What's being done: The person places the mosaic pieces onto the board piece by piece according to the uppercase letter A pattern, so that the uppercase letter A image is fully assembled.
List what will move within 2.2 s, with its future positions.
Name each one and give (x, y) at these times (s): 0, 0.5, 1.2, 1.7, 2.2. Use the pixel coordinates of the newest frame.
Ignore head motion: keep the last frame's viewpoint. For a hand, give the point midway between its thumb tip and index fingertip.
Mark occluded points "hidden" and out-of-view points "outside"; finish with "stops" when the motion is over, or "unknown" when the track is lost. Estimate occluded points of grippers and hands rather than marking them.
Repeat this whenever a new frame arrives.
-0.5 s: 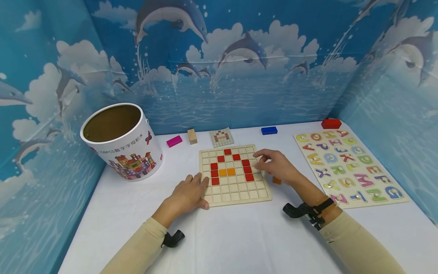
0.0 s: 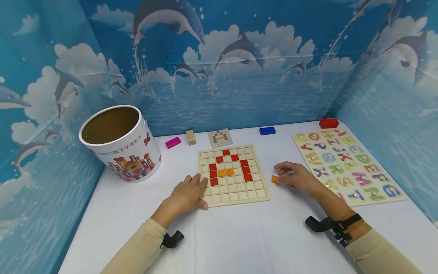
orange square mosaic tile: (275, 179) (276, 178) (278, 160) (250, 159) (238, 170)
right hand: (280, 173) (279, 179) (282, 160) (256, 160) (244, 171)

